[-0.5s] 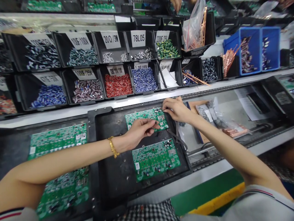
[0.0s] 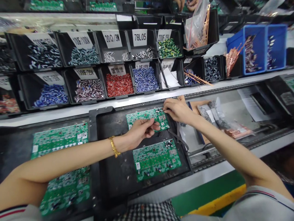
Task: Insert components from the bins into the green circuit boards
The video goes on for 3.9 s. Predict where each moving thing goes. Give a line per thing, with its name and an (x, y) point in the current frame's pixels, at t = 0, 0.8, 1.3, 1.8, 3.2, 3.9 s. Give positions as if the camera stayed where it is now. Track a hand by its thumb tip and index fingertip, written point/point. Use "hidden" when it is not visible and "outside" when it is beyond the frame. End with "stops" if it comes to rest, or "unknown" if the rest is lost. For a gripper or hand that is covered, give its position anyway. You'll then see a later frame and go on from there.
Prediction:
small black electronic component: hidden (170, 128) (173, 140) (173, 140) hidden hidden
small black electronic component: hidden hidden hidden hidden (166, 134) (161, 110)
left hand: (155, 119)/(158, 126) (123, 59)/(121, 63) (123, 63)/(120, 57) (97, 32)/(107, 24) (162, 131)/(164, 129) (150, 129)/(153, 127)
right hand: (166, 110)/(166, 113) (174, 127)/(173, 128) (179, 143)/(177, 146) (178, 143)/(176, 146) (168, 138)/(167, 136) (163, 110)/(164, 113)

